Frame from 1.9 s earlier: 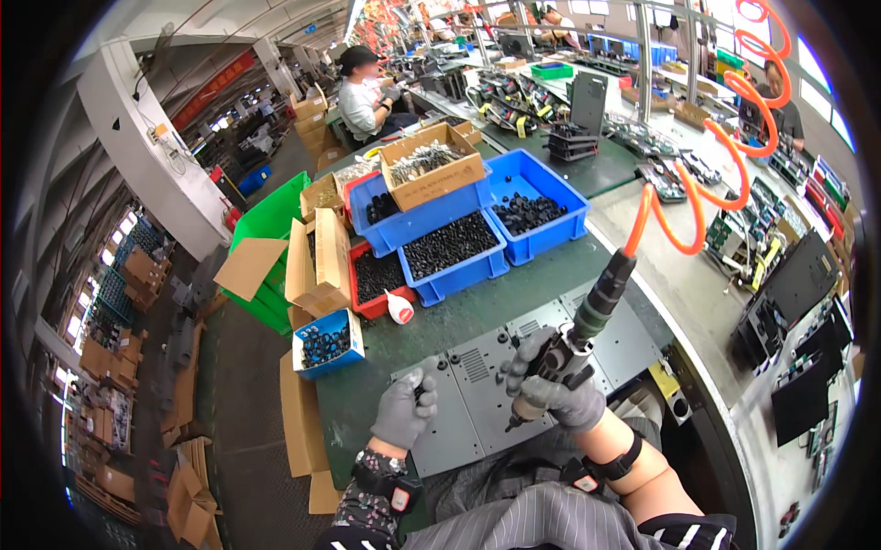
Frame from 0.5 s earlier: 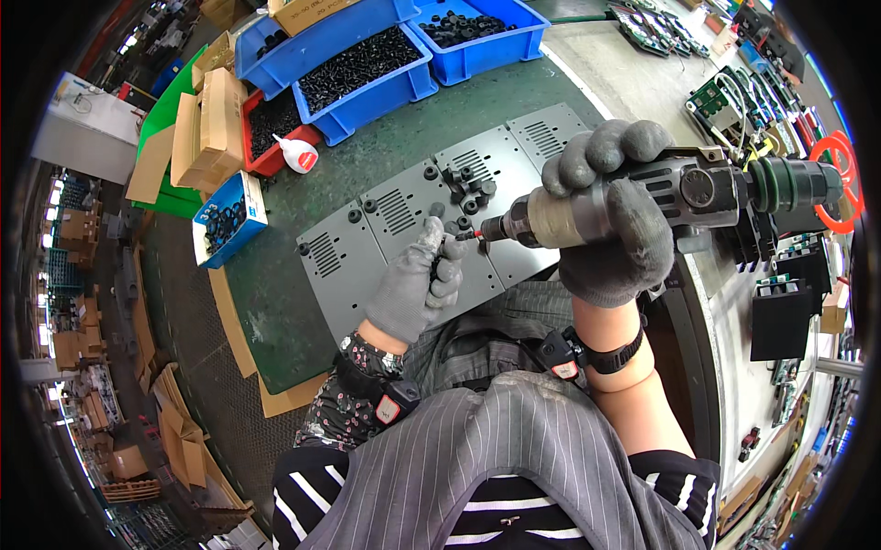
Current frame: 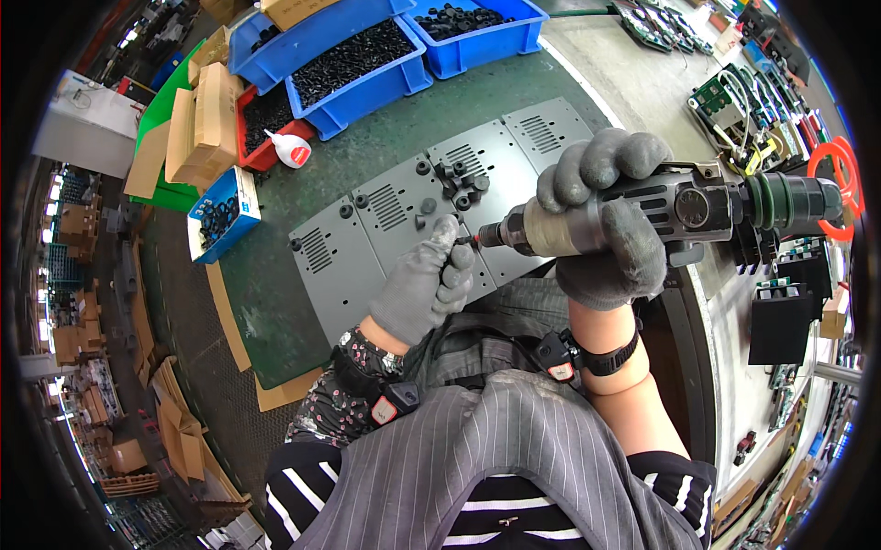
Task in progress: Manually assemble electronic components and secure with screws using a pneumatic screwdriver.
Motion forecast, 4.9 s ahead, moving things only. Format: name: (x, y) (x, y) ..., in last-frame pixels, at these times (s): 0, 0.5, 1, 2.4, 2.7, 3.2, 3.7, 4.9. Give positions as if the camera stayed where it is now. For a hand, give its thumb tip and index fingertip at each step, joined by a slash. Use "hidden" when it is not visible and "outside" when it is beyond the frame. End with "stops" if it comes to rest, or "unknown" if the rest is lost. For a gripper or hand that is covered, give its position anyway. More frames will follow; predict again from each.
pneumatic screwdriver: (633, 216) (626, 165) (585, 100) (567, 83) (620, 145) (670, 192) (675, 217) (665, 147)
black rubber foot: hidden hidden hidden (384, 166) (400, 164) (435, 162) stops
left hand: (444, 220)/(452, 259) (428, 176)/(425, 159) (434, 156)/(430, 150) (396, 140)/(407, 134) (414, 174)/(435, 170) (455, 200)/(479, 211) (466, 209)/(488, 215) (450, 175)/(468, 168)
right hand: (621, 219)/(636, 156) (644, 145)/(642, 106) (569, 83)/(570, 57) (516, 91)/(535, 50) (588, 143)/(598, 101) (644, 185)/(662, 142) (664, 214)/(676, 167) (665, 131)/(663, 101)

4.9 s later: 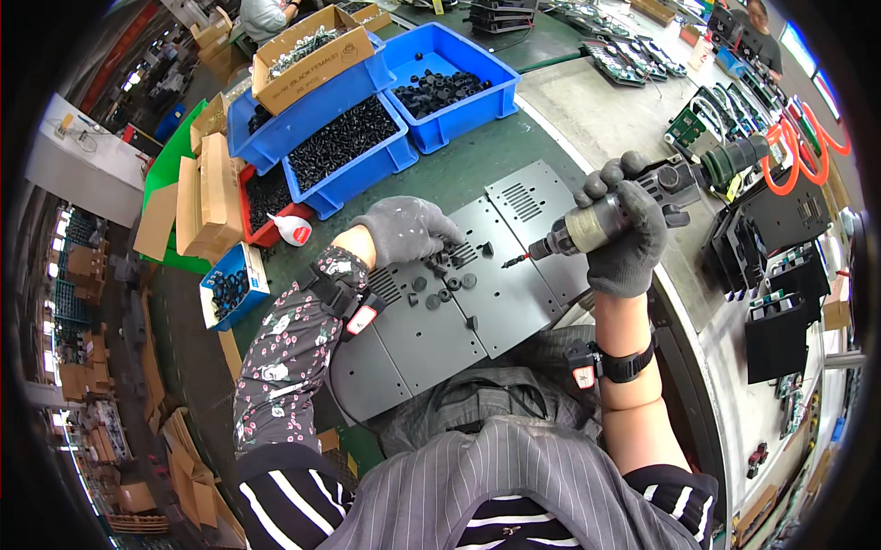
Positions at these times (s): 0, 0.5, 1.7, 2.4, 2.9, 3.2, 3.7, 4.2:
pneumatic screwdriver: (633, 206) (591, 141) (596, 151) (630, 260) (642, 301) (655, 291) (666, 231) (657, 230)
black rubber foot: (486, 249) (486, 249) (486, 249) (486, 249) (486, 249) (486, 249) (498, 231) (495, 232)
left hand: (440, 248)/(456, 239) (481, 215)/(482, 204) (483, 210)/(481, 200) (424, 274)/(446, 267) (463, 281)/(491, 296) (472, 287)/(500, 293) (492, 235)/(493, 228) (509, 284)/(511, 257)
right hand: (632, 191)/(629, 159) (572, 123)/(578, 103) (549, 157)/(564, 120) (618, 267)/(621, 200) (634, 308)/(654, 240) (658, 297)/(670, 232) (662, 219)/(670, 180) (679, 218)/(679, 176)

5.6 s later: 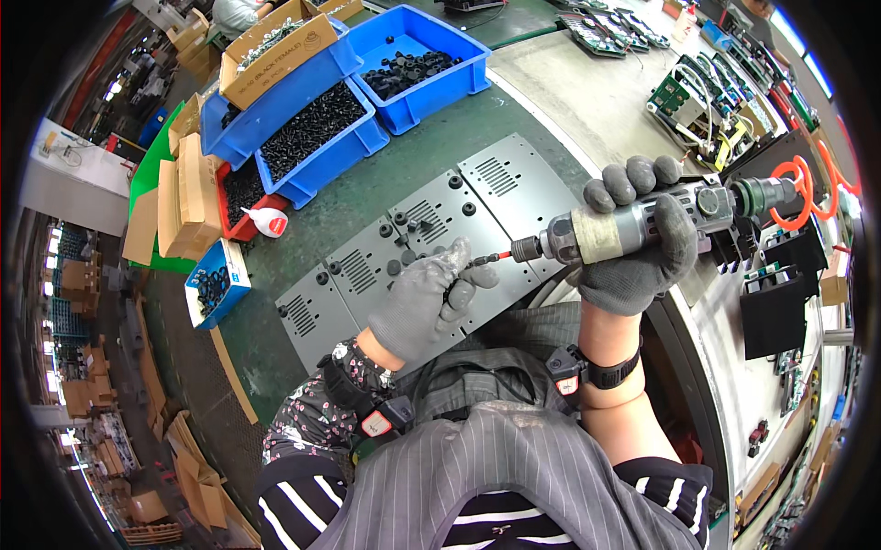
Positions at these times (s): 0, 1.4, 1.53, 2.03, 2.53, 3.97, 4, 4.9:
pneumatic screwdriver: (644, 224) (627, 151) (611, 121) (497, 74) (469, 65) (587, 285) (585, 287) (642, 264)
black rubber foot: (468, 209) (471, 207) (469, 178) hidden hidden (469, 174) stops
left hand: (467, 279)/(476, 271) (468, 215)/(467, 200) (465, 187)/(464, 178) (478, 180)/(469, 174) (478, 176)/(471, 167) (419, 268)/(452, 295) (421, 268)/(453, 297) (455, 319)/(452, 301)
right hand: (674, 212)/(673, 166) (619, 131)/(619, 109) (594, 103)/(600, 87) (455, 93)/(463, 69) (439, 94)/(444, 71) (606, 289)/(615, 198) (607, 293)/(614, 199) (670, 257)/(678, 200)

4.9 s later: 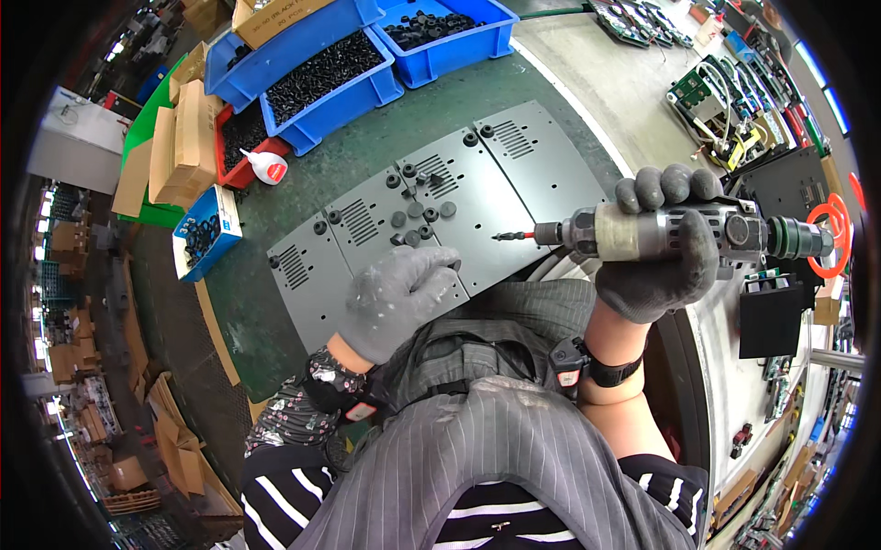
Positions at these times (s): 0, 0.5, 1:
pneumatic screwdriver: (668, 232) (665, 225) (679, 150)
left hand: (459, 276)/(456, 258) (463, 296)/(464, 271) (486, 170)/(483, 155)
right hand: (698, 228)/(707, 175) (678, 217)/(686, 168) (681, 128)/(683, 99)

